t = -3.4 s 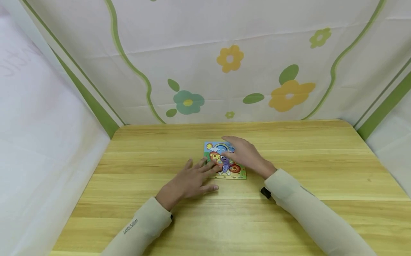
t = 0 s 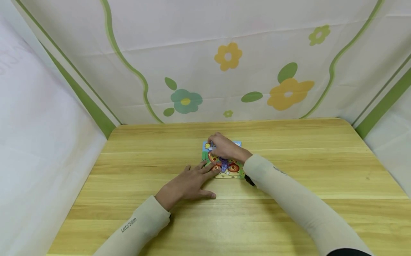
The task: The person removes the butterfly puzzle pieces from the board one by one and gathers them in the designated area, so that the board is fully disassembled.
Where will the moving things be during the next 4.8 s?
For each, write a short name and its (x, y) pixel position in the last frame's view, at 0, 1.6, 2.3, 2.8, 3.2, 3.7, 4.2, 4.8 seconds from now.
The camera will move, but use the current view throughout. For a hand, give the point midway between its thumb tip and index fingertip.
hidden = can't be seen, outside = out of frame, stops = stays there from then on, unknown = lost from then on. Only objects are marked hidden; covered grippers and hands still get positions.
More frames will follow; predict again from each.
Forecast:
sun and wing puzzle piece: (211, 147) (211, 147) (211, 147) (211, 147) (212, 147) (211, 146) (212, 146) (230, 143)
right hand: (208, 149) (208, 149) (207, 149) (208, 148) (207, 149) (208, 148) (209, 147) (226, 144)

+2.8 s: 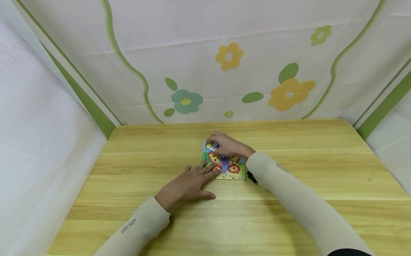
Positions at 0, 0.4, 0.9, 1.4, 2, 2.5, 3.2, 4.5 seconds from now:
sun and wing puzzle piece: (212, 147) (212, 147) (212, 147) (213, 146) (230, 143) (248, 140) (258, 138) (257, 138)
right hand: (209, 149) (208, 150) (208, 148) (209, 147) (227, 145) (248, 139) (258, 137) (257, 137)

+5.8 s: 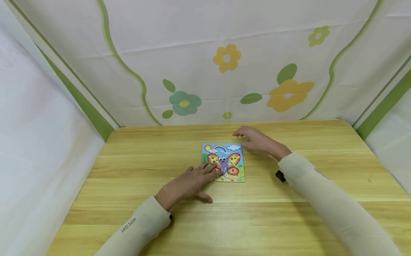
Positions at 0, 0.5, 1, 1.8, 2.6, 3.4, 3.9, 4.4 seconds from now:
right hand: (238, 140) (223, 148) (217, 151) stops

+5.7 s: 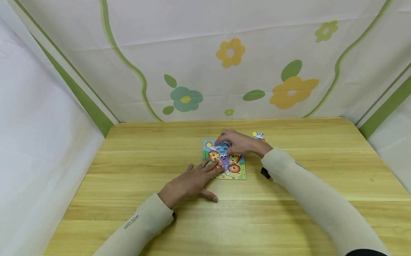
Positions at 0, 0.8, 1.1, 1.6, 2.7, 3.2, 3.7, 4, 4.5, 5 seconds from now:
blue rainbow puzzle piece: (223, 145) (234, 142) (244, 139) (257, 138) (276, 135) stops
right hand: (221, 150) (233, 146) (243, 142) (257, 140) (276, 137) stops

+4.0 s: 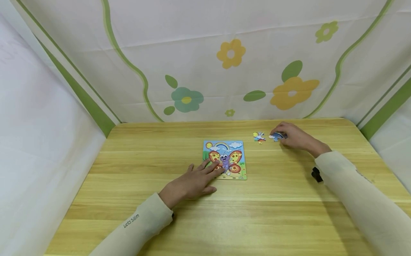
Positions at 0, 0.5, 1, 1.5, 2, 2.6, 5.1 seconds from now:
right hand: (277, 138) (278, 138) (276, 136) (258, 136) (241, 143) (234, 150) (232, 154)

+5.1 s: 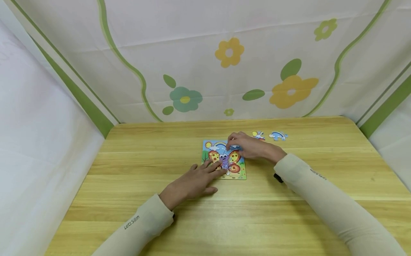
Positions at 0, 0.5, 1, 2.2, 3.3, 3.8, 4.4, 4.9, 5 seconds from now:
cloud and wing puzzle piece: (234, 148) (234, 148) (234, 148) (235, 148) (240, 146) (255, 142) (278, 135) (291, 134) (292, 135)
right hand: (232, 153) (232, 153) (232, 153) (233, 153) (239, 148) (253, 145) (277, 138) (289, 137) (291, 138)

